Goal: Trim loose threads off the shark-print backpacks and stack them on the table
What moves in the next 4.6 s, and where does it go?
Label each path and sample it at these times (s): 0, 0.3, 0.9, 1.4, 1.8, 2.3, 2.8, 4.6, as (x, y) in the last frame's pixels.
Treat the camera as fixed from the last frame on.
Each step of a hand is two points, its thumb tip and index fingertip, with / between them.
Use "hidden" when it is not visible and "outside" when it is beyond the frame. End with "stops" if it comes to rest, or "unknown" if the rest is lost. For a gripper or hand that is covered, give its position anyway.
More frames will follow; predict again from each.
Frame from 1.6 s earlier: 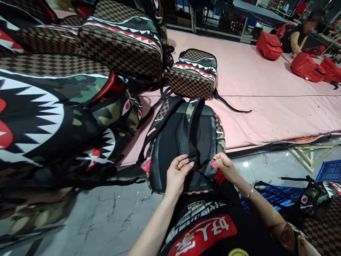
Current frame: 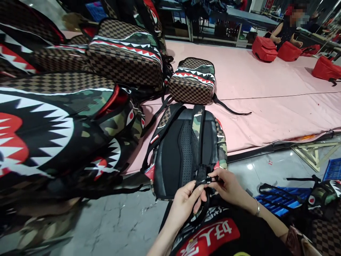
checkered camo shark-print backpack: (189, 153) (189, 153) (188, 153) (189, 154) (189, 154) (190, 153) (190, 154) (184, 158)
small black thread snips: (210, 180) (212, 177) (208, 184) (214, 172) (218, 162) (213, 171) (209, 175) (210, 144)
left hand: (204, 186)/(204, 196) (202, 184)/(204, 187) (201, 185)/(200, 192) (201, 186)/(202, 192) (207, 188)/(206, 179) (199, 182)/(197, 176) (200, 184)/(198, 178) (206, 155)/(198, 161)
right hand: (211, 183)/(209, 179) (213, 181)/(212, 177) (212, 185)/(211, 182) (213, 177)/(212, 173) (208, 168)/(216, 170) (218, 175)/(216, 172) (214, 178)/(212, 178) (207, 145)/(209, 148)

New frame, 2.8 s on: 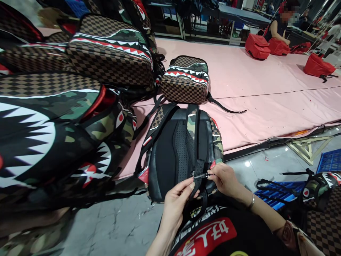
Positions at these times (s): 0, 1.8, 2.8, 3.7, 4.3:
checkered camo shark-print backpack: (184, 155) (179, 160) (179, 158) (179, 161) (181, 162)
small black thread snips: (205, 175) (205, 144) (202, 144) (207, 143) hidden
left hand: (196, 184)/(194, 179) (202, 155)/(194, 161) (187, 146)/(189, 148) (175, 146)/(178, 152) (155, 156)/(152, 160)
right hand: (210, 178)/(209, 178) (202, 145)/(204, 148) (197, 145)/(200, 147) (207, 144)/(206, 144) unknown

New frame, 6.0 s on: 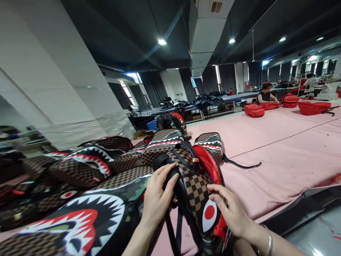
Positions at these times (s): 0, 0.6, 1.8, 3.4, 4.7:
checkered camo shark-print backpack: (194, 196) (189, 201) (189, 205) (176, 206) (146, 237)
small black thread snips: hidden (217, 180) hidden (191, 196) (173, 206)
left hand: (175, 177)/(174, 165) (171, 184)/(168, 183) (170, 181)/(171, 186) unknown
right hand: (219, 197)/(210, 188) (209, 180)/(206, 182) (218, 191)/(205, 179) (187, 197)/(185, 178) (182, 204)/(160, 200)

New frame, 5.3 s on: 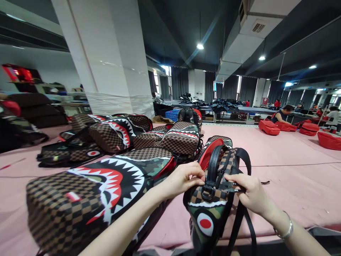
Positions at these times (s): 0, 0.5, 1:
small black thread snips: (233, 189) (225, 181) (220, 182)
left hand: (204, 181)/(202, 184) (204, 175)/(201, 184) (201, 174)/(200, 181)
right hand: (239, 188)/(225, 179) (225, 183)/(225, 180) (219, 183)/(222, 184)

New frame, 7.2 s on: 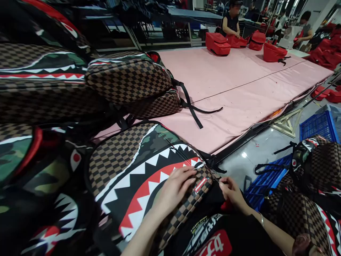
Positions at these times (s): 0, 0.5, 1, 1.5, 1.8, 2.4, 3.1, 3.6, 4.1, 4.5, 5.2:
checkered camo shark-print backpack: (149, 181) (151, 180) (153, 180) (155, 177) (156, 177) (155, 177) (154, 181) (151, 182) stops
small black thread snips: (218, 180) (214, 186) (217, 181) (219, 177) (214, 177) (211, 175) (205, 181) (207, 178) (202, 185) (206, 184) (203, 200)
left hand: (192, 180)/(196, 175) (206, 175)/(205, 179) (197, 164)/(201, 161) (205, 175)/(208, 178) (204, 175)/(205, 178) (191, 192)/(188, 195) (192, 194)/(192, 198) stops
right hand: (219, 184)/(220, 184) (213, 189)/(216, 188) unknown

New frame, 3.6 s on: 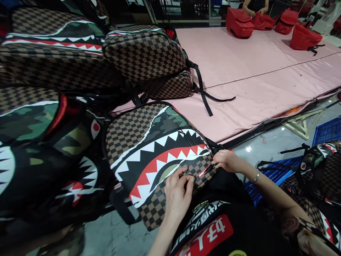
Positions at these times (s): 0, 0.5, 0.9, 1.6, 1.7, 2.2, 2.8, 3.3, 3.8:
small black thread snips: (211, 166) (206, 171) (210, 172) (205, 186) (204, 185) (218, 169) (217, 160) (218, 158) (215, 161)
left hand: (193, 178)/(194, 181) (195, 177)/(196, 181) (194, 177)/(196, 181) (194, 177)/(196, 182) (194, 177)/(196, 182) (204, 199)/(208, 200) (198, 180)/(200, 177) (201, 167)/(201, 172) (200, 168)/(201, 172)
right hand: (215, 165)/(212, 166) (210, 170)/(209, 171) (213, 172)/(211, 173) (206, 183)/(203, 192) (203, 182)/(201, 191) (220, 173)/(217, 170) (220, 163)/(219, 159) (219, 163)/(218, 159) (214, 167)/(214, 162)

